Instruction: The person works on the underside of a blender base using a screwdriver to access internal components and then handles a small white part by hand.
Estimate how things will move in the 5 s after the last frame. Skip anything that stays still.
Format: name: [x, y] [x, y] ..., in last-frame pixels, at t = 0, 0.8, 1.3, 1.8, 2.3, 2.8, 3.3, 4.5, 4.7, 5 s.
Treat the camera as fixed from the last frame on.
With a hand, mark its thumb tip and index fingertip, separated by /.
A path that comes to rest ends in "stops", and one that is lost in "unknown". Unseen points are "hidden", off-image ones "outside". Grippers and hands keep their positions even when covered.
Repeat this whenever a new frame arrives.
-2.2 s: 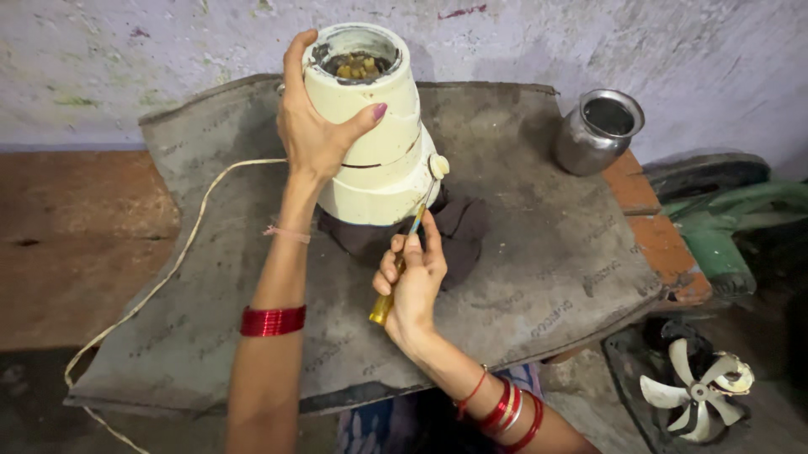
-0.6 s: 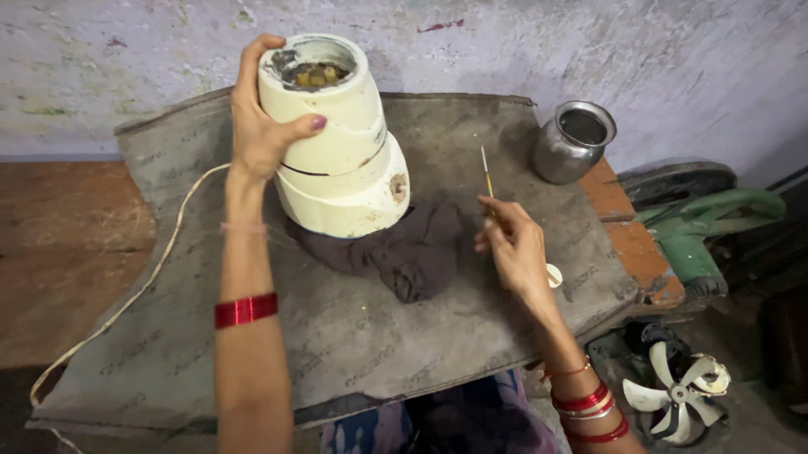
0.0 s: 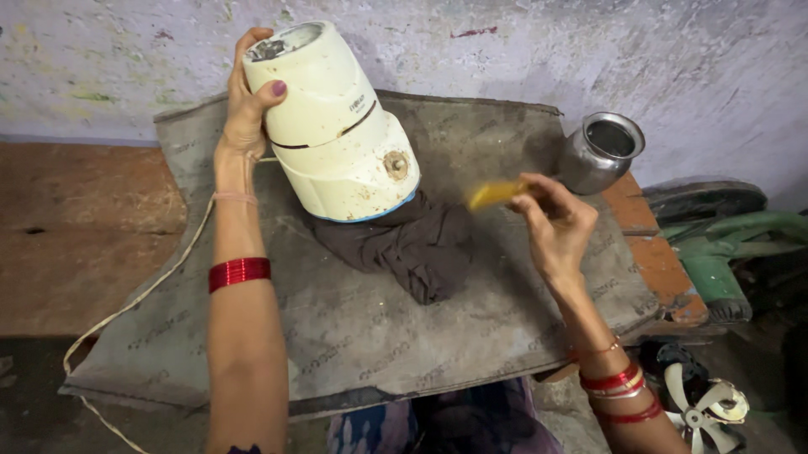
cream blender base: [335, 126] [354, 136] [356, 135] [349, 130] stops
yellow-handled screwdriver: [508, 190] [511, 140] [481, 121] [516, 142] [505, 191] [470, 238] [464, 261] [456, 257] [456, 249] [460, 245]
left hand: [283, 90]/[267, 29] [384, 152]/[278, 105] [388, 161]/[286, 116] [353, 162]/[273, 109] [352, 164]/[277, 110] [347, 161]/[273, 114] [347, 159]/[274, 112] [352, 165]/[277, 114] stops
right hand: [521, 194]/[525, 175] [505, 134]/[487, 152] [452, 141]/[453, 140] [493, 147]/[481, 150] [458, 179]/[461, 175] [429, 206]/[442, 209] [425, 214]/[436, 217] [415, 217]/[426, 220] [419, 210]/[429, 212] [419, 209]/[429, 212]

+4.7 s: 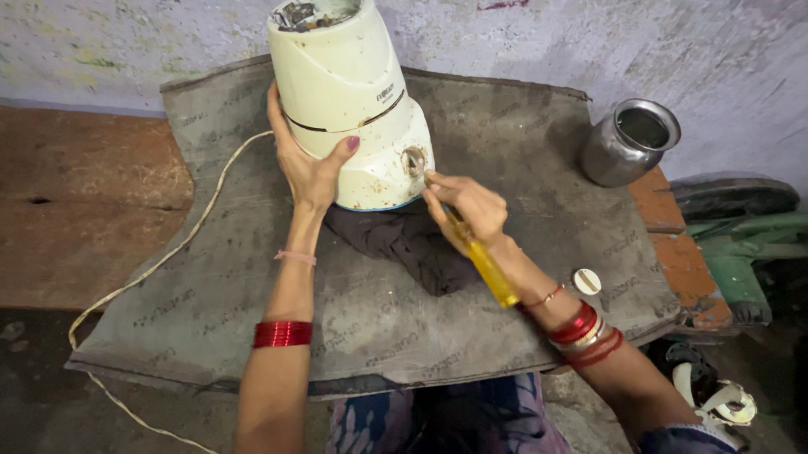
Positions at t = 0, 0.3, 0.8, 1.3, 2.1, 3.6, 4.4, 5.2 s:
yellow-handled screwdriver: [467, 237] [471, 233] [478, 230] [505, 197] [512, 178] [511, 184] [508, 187] [503, 188]
right hand: [428, 192]/[439, 195] [429, 191]/[439, 195] [435, 184]/[444, 188] [452, 169]/[455, 176] [460, 159]/[464, 168] [459, 161]/[461, 169] [458, 172]/[462, 179] [453, 172]/[459, 180]

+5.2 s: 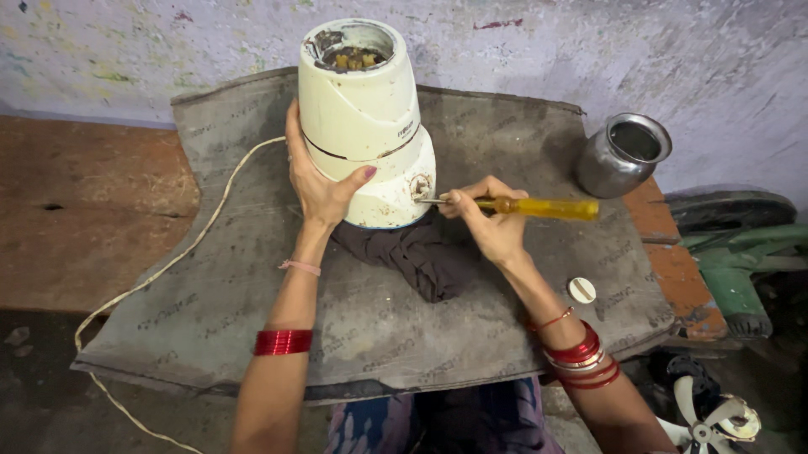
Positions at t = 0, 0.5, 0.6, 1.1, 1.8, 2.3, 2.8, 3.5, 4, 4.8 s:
yellow-handled screwdriver: [508, 204] [513, 199] [511, 204] [513, 200] [513, 202] [509, 217] [504, 229] [490, 238] [484, 241] [476, 272]
right hand: [459, 188]/[465, 195] [459, 184]/[465, 191] [457, 188]/[462, 195] [462, 181]/[466, 187] [460, 182]/[463, 185] [455, 193]/[458, 191] [449, 195]/[453, 196] [443, 206]/[447, 208] [432, 207]/[439, 208] [423, 228]/[432, 231]

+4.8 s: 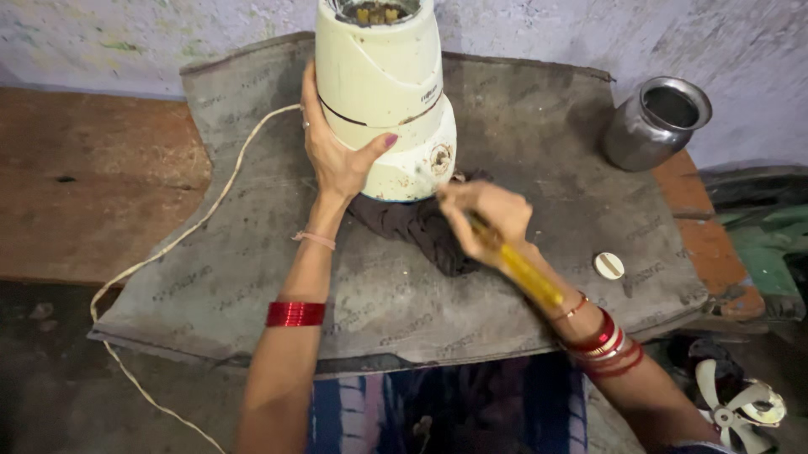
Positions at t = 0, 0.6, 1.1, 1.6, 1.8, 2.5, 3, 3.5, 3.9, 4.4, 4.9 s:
yellow-handled screwdriver: [497, 245] [488, 243] [532, 185] [524, 174] [521, 175] [546, 153] [541, 155] [540, 152] [533, 170] [521, 194] [534, 170]
left hand: [396, 134]/[310, 63] [401, 132]/[313, 59] [427, 167]/[431, 158] [440, 173]/[435, 164] [442, 171]/[437, 162] [322, 113]/[265, 83] [338, 134]/[320, 148] [362, 141]/[311, 106] [325, 129]/[319, 130] [339, 130]/[309, 117] [327, 130]/[321, 145]
right hand: [443, 198]/[452, 201] [443, 204]/[455, 207] [478, 171]/[479, 164] [481, 182]/[486, 165] [481, 181]/[481, 167] [490, 151]/[496, 146] [493, 148]/[496, 146] [485, 149]/[492, 148] [475, 160]/[481, 157] [466, 177]/[470, 174] [478, 161]/[483, 162]

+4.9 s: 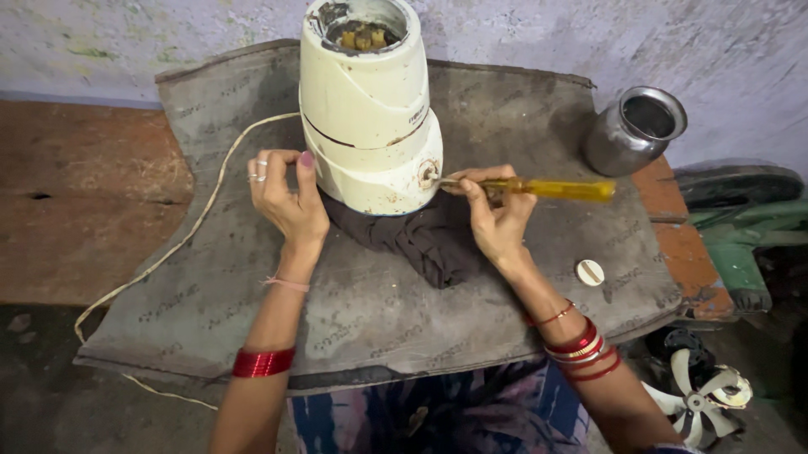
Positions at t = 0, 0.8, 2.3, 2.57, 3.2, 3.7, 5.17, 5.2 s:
yellow-handled screwdriver: [521, 185] [533, 182] [533, 157] [533, 159] [531, 165] [517, 184] [502, 175] [499, 172]
left hand: [307, 153]/[302, 167] [316, 151]/[300, 146] [372, 174]/[285, 114] [372, 173]/[287, 113] [369, 172]/[288, 112] [369, 173]/[285, 113] [371, 190]/[358, 178] [382, 197]/[373, 186]
right hand: [465, 178]/[470, 178] [476, 168]/[481, 169] [490, 156]/[490, 154] [487, 157]/[489, 155] [483, 161]/[486, 161] [465, 175]/[470, 172] [460, 185]/[463, 181] [459, 187]/[462, 182]

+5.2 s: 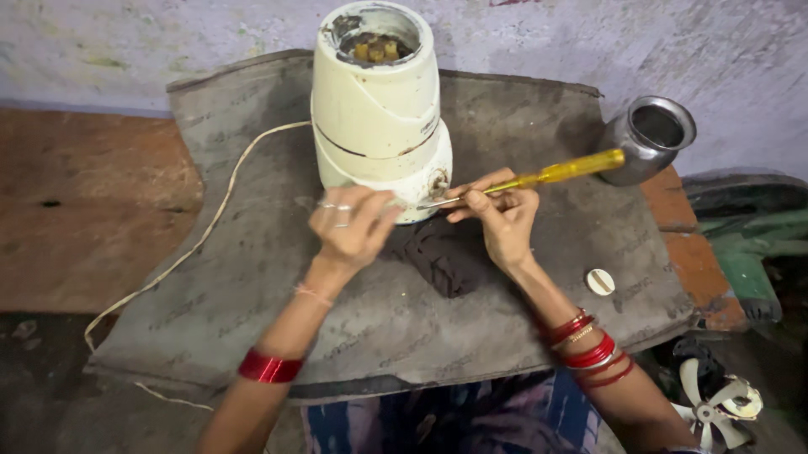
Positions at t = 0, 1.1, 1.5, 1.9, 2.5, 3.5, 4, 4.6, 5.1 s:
yellow-handled screwdriver: [524, 180] [515, 210] [519, 221] stops
dark cloth rag: [438, 252] [438, 252] [438, 252] [447, 280] [477, 248] [442, 246] [448, 242] [441, 239] [449, 232]
left hand: [393, 203]/[385, 191] [304, 191]/[278, 171] [392, 216]/[386, 215] [409, 225]/[402, 213] [383, 208]/[372, 192] [367, 183]/[293, 137] [384, 131]/[301, 65] [390, 132]/[306, 73] [392, 148]/[304, 84]
right hand: [470, 193]/[472, 188] [507, 211]/[525, 199] [457, 253]/[483, 218] [474, 298]/[479, 251] [539, 188]/[543, 189] [436, 191]/[443, 182] [451, 203]/[440, 191] [441, 173]/[442, 176] [453, 159]/[455, 147]

